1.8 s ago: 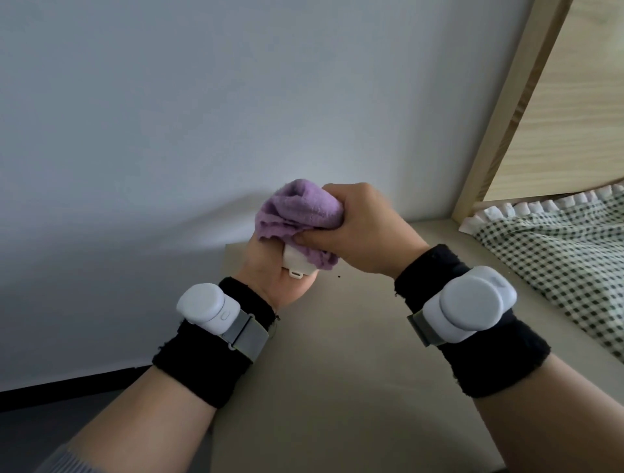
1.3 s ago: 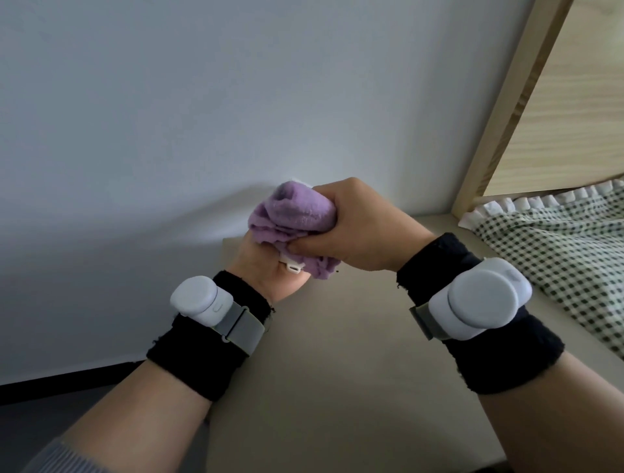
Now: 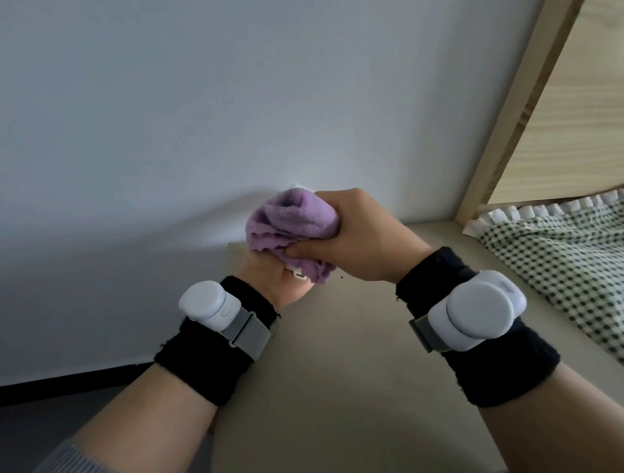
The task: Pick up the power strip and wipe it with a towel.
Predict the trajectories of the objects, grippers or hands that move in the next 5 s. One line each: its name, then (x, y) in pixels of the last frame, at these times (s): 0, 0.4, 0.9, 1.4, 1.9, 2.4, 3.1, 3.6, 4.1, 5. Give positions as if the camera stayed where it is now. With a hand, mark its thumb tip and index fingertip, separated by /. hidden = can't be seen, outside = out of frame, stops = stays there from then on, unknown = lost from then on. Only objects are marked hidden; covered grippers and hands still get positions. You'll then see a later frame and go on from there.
white power strip: (296, 269) (305, 234) (311, 235) (317, 229) (319, 235) (320, 245) (325, 253) (328, 254) (326, 254) (320, 257)
purple towel: (292, 227) (298, 234) (310, 233) (390, 163) (377, 171) (355, 191) (347, 193) (350, 192) (342, 201) (337, 209)
left hand: (300, 229)/(313, 240) (302, 225)/(320, 227) (321, 239)/(329, 236) (302, 200)/(338, 207) (308, 214)/(337, 212) (310, 214)/(337, 232) (313, 219)/(338, 239) (321, 225)/(345, 243) (322, 227)/(346, 241) (319, 231)/(331, 241)
right hand: (293, 251)/(309, 234) (299, 259)/(312, 241) (309, 255)/(323, 241) (374, 178)/(385, 181) (360, 189)/(367, 181) (351, 209)/(358, 204) (350, 214)/(358, 208) (350, 209)/(362, 206) (344, 215)/(355, 207) (336, 225)/(345, 218)

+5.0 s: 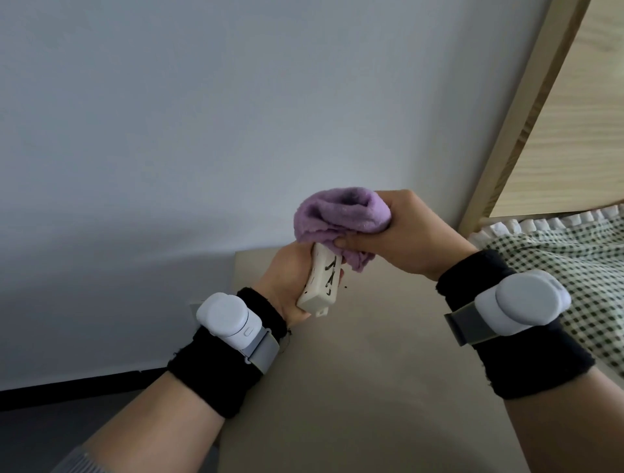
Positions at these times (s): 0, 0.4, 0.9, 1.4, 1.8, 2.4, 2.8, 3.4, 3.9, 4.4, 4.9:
white power strip: (325, 267) (322, 263) (322, 273) (319, 258) (318, 253) (319, 254) (314, 256) (310, 265) (308, 277) (306, 276) (305, 271)
purple towel: (342, 220) (336, 215) (334, 228) (344, 209) (375, 197) (341, 240) (344, 240) (335, 243) (336, 254) (332, 252) (329, 246)
left hand: (325, 241)/(336, 252) (320, 236)/(333, 248) (323, 245)/(333, 249) (315, 234)/(327, 247) (306, 232)/(329, 237) (315, 228)/(352, 237) (306, 230)/(324, 239) (317, 233)/(321, 239) (316, 236)/(313, 243) (315, 237)/(315, 245) (319, 236)/(318, 241)
right hand: (341, 236)/(349, 230) (342, 233)/(351, 226) (339, 249)/(350, 235) (340, 230)/(352, 215) (392, 205)/(391, 187) (327, 230)/(348, 237) (328, 243)/(336, 231) (318, 249)/(328, 244) (317, 265)/(323, 255) (311, 264)/(314, 253) (308, 260)/(313, 249)

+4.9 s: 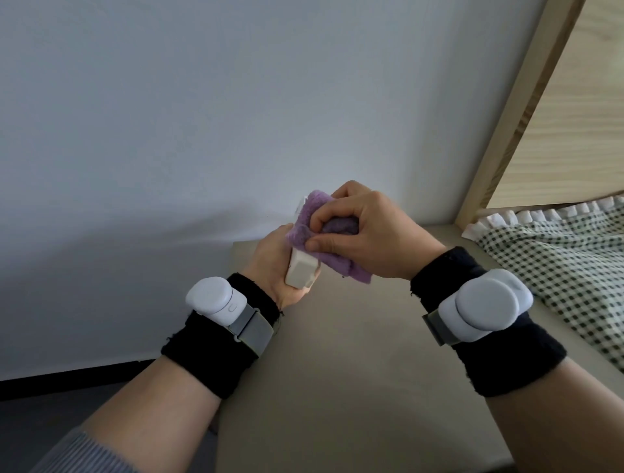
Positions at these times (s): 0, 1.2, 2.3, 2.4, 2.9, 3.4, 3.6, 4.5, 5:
white power strip: (303, 260) (329, 243) (333, 237) (330, 235) (323, 235) (322, 227) (314, 227) (303, 229) (312, 235)
purple towel: (327, 235) (345, 226) (386, 188) (393, 183) (349, 243) (370, 199) (343, 206) (331, 255) (328, 237)
left hand: (317, 226)/(316, 231) (323, 223)/(336, 234) (323, 223)/(341, 237) (323, 223)/(341, 236) (310, 220)/(327, 233) (310, 208)/(336, 224) (305, 207)/(334, 223) (292, 212)/(331, 223) (316, 218)/(340, 231)
right hand: (306, 249)/(311, 239) (328, 235)/(333, 226) (375, 178)/(378, 175) (384, 169)/(387, 167) (333, 246)/(326, 227) (362, 203)/(380, 168) (335, 218)/(343, 189) (318, 261)/(319, 245) (321, 242)/(319, 231)

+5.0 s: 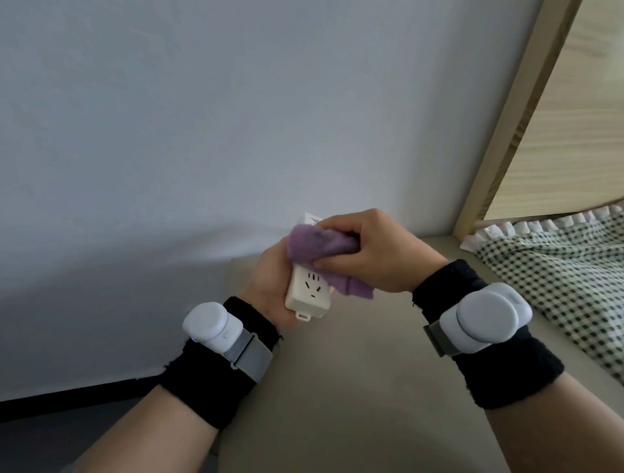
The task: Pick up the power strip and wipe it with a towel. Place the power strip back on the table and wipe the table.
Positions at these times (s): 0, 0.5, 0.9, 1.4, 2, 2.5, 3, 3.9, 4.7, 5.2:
white power strip: (310, 273) (312, 263) (269, 272) (276, 294) (289, 268) stops
purple towel: (326, 255) (383, 212) (364, 226) (359, 233) (340, 271) (353, 273) (343, 275) (345, 264) (360, 287) (386, 252)
left hand: (314, 235)/(338, 248) (301, 221)/(333, 240) (251, 241)/(271, 243) (259, 268)/(275, 248) (261, 236)/(261, 215) (294, 239)/(300, 231) (309, 247)/(314, 242) (312, 250)/(317, 244) (332, 236)/(336, 232) (336, 244)/(340, 239)
right hand: (319, 260)/(317, 249) (380, 212)/(381, 211) (359, 223)/(361, 214) (351, 230)/(355, 220) (342, 284)/(345, 276) (360, 270)/(371, 276) (347, 274)/(361, 279) (347, 266)/(364, 271) (366, 296)/(366, 293) (393, 257)/(384, 247)

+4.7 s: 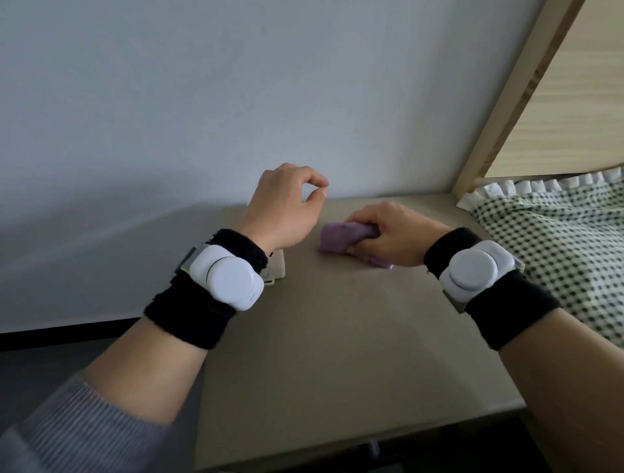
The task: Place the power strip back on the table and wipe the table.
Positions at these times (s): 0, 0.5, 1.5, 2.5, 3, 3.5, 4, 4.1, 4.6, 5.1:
purple towel: (348, 240) (378, 206) (365, 236) (373, 223) (361, 214) (366, 205) (400, 215) (411, 227) (525, 290) (541, 316)
left hand: (322, 187)/(327, 183) (325, 194)/(331, 190) (336, 199)/(346, 196) (368, 190)/(345, 203) (343, 171)/(324, 165) (355, 231)/(353, 171) (389, 203)/(367, 189) (405, 219)/(391, 186) (508, 280)/(510, 266) (559, 336)/(532, 280)
right hand: (353, 248)/(354, 245) (384, 211)/(376, 201) (367, 243)/(352, 229) (371, 211)/(373, 214) (385, 195)/(399, 150) (373, 233)/(378, 186) (415, 198)/(408, 194) (422, 208)/(416, 203) (460, 219)/(463, 221) (482, 249)/(481, 249)

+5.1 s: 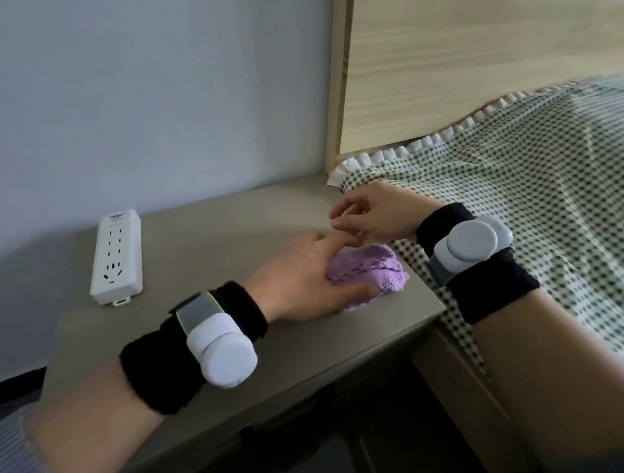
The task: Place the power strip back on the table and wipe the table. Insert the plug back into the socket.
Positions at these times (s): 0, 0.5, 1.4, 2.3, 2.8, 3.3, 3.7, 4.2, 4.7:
purple towel: (369, 273) (382, 273) hidden hidden hidden hidden hidden hidden hidden
yellow plug with cord: hidden hidden hidden hidden hidden (154, 354) (150, 357) (144, 361) (118, 348)
left hand: (376, 288)/(366, 243) (387, 299)/(381, 246) (184, 258)/(186, 253) outside (50, 389)/(54, 396) (144, 355)/(149, 352) (170, 360)/(171, 353) (146, 369)/(149, 354) (124, 354)/(112, 353)
right hand: (333, 222)/(333, 222) (317, 222)/(316, 219) (187, 243)/(191, 227) outside (53, 410)/(66, 401) (116, 411)/(138, 378) (124, 412)/(145, 377) (122, 400)/(144, 371) (113, 379)/(121, 366)

